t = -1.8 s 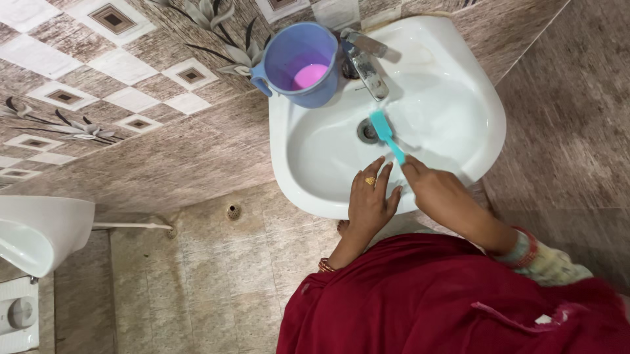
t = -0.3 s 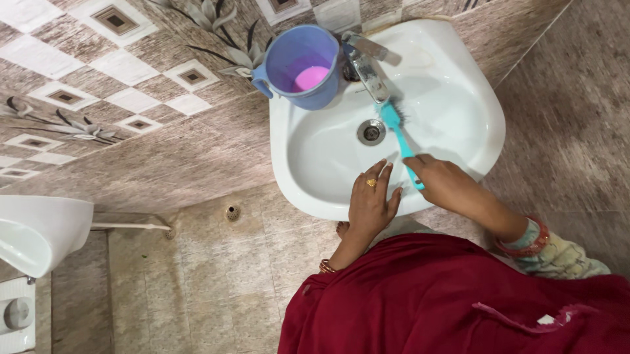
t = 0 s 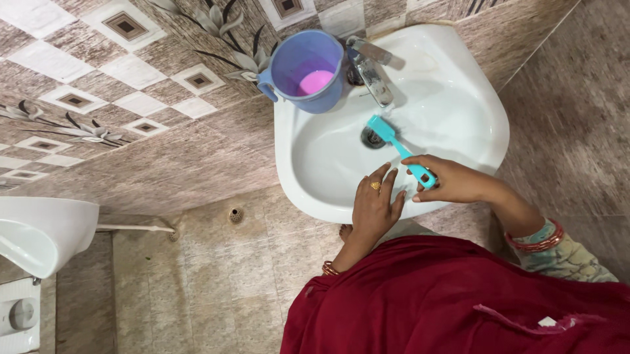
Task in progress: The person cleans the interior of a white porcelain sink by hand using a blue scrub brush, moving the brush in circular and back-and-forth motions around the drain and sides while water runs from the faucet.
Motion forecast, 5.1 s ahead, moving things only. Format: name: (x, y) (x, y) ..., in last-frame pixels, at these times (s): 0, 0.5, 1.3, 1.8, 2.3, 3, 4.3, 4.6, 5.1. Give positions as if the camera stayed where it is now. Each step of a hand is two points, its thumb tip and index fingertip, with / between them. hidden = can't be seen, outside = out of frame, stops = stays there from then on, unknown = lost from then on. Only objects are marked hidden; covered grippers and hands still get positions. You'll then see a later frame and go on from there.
small turquoise scrub brush: (402, 149) (418, 122) (421, 106) (429, 107) (421, 107) (384, 126) (391, 128) (438, 120) (404, 183)
right hand: (415, 199)/(403, 164) (447, 146)/(444, 128) (460, 132)/(451, 113) (471, 134)/(462, 116) (454, 133)/(446, 114) (420, 141)/(411, 126) (422, 146)/(412, 131) (467, 146)/(463, 130) (434, 215)/(418, 190)

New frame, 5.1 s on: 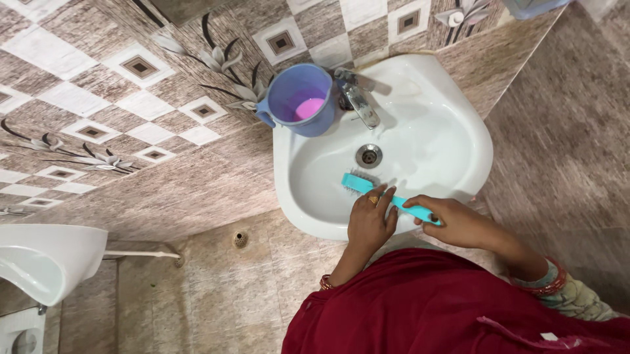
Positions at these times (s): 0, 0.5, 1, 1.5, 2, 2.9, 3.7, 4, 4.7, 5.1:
small turquoise scrub brush: (393, 200) (393, 171) (369, 178) (371, 179) (370, 191) (384, 199) (382, 188) (378, 175) (394, 204) (401, 203)
left hand: (394, 209)/(392, 187) (393, 211)/(387, 185) (391, 218)/(381, 185) (382, 212)/(374, 182) (379, 210)/(374, 181) (405, 227)/(403, 193) (403, 214)/(396, 184) (406, 209)/(396, 179) (415, 247)/(412, 206) (420, 246)/(416, 203)
right hand: (422, 229)/(406, 206) (411, 205)/(395, 188) (399, 214)/(383, 191) (396, 223)/(381, 193) (399, 223)/(383, 201) (422, 225)/(398, 203) (420, 217)/(396, 194) (419, 212)/(393, 186) (436, 242)/(410, 215) (442, 246)/(421, 218)

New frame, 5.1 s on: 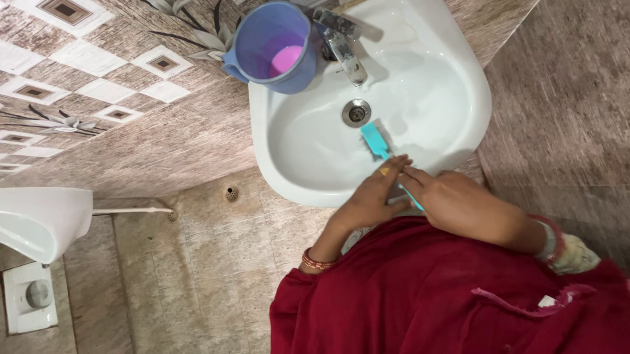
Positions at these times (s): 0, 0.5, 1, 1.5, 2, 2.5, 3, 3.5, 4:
small turquoise scrub brush: (388, 159) (378, 162) (392, 146) (381, 144) (376, 146) (379, 151) (374, 152) (359, 157) (403, 120)
left hand: (407, 203)/(404, 159) (400, 203)/(394, 158) (420, 188)/(410, 147) (406, 185)/(395, 142) (401, 186)/(390, 145) (398, 187)/(392, 155) (396, 188)/(387, 153) (384, 186)/(376, 159) (359, 161)/(341, 135)
right hand: (429, 202)/(409, 174) (422, 198)/(394, 172) (436, 187)/(411, 155) (421, 185)/(402, 157) (425, 177)/(402, 161) (422, 183)/(397, 161) (422, 182)/(397, 162) (406, 184)/(376, 163) (429, 156)/(416, 133)

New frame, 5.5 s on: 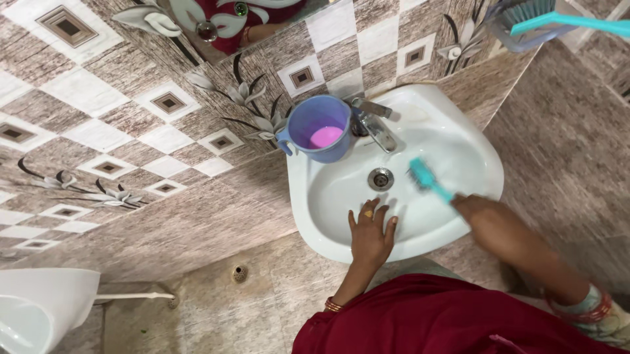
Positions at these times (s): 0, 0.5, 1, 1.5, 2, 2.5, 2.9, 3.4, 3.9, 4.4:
small turquoise scrub brush: (442, 193) (426, 207) (389, 212) (403, 201) (415, 176) (434, 175) (436, 174) (456, 192) (442, 200) (434, 217)
left hand: (395, 217)/(387, 206) (394, 214)/(383, 205) (395, 217)/(380, 203) (394, 223)/(383, 202) (388, 223)/(378, 195) (387, 223)/(376, 195) (386, 225)/(377, 196) (390, 226)/(383, 194) (389, 228)/(383, 198) (385, 224)/(383, 201)
right hand: (473, 215)/(449, 200) (474, 227)/(444, 211) (441, 225)/(413, 213) (443, 225)/(422, 205) (446, 213)/(427, 193) (458, 214)/(442, 196) (463, 212)/(447, 191) (479, 220)/(465, 202) (481, 254)/(455, 226) (477, 259)/(452, 230)

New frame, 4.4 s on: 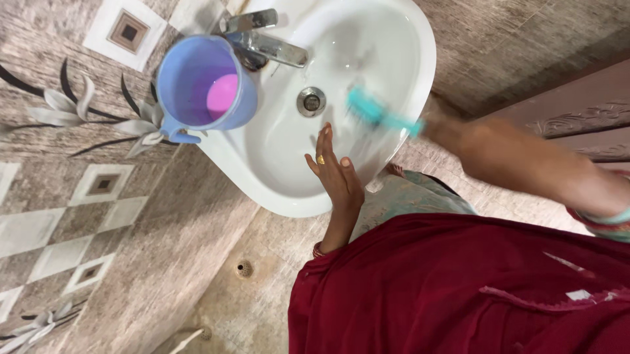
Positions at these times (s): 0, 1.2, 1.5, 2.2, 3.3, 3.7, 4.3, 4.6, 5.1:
small turquoise scrub brush: (394, 121) (360, 101) (348, 149) (378, 63) (356, 85) (368, 102) (371, 80) (361, 100) (335, 122)
left hand: (344, 157)/(331, 130) (354, 147)/(338, 127) (357, 146)/(342, 127) (359, 145)/(352, 129) (356, 144)/(337, 125) (344, 155)/(322, 131) (363, 144)/(346, 128) (362, 150)/(353, 129) (370, 147)/(344, 123)
right hand: (460, 144)/(420, 125) (402, 124)/(387, 105) (404, 160)/(373, 150) (421, 99)/(402, 75) (402, 117)/(374, 91) (413, 130)/(386, 107) (414, 112)/(389, 91) (406, 123)/(380, 103) (382, 144)/(353, 130)

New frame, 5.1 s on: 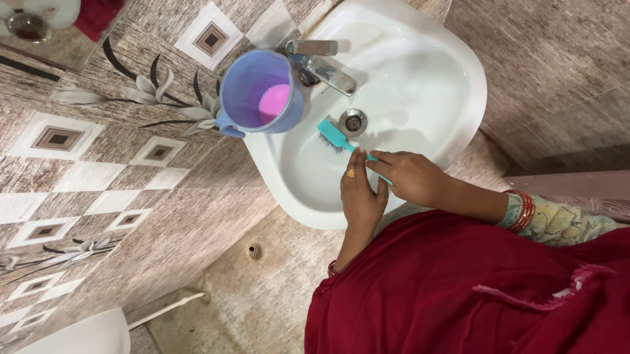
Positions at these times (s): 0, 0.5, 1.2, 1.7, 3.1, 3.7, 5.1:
small turquoise scrub brush: (353, 149) (377, 127) (372, 128) (371, 165) (362, 151) (415, 108) (365, 164)
right hand: (392, 177)/(368, 160) (407, 155)/(389, 140) (413, 157)/(386, 141) (419, 176)/(392, 165) (407, 167)/(382, 154) (458, 145)/(437, 126) (409, 182)/(384, 168)

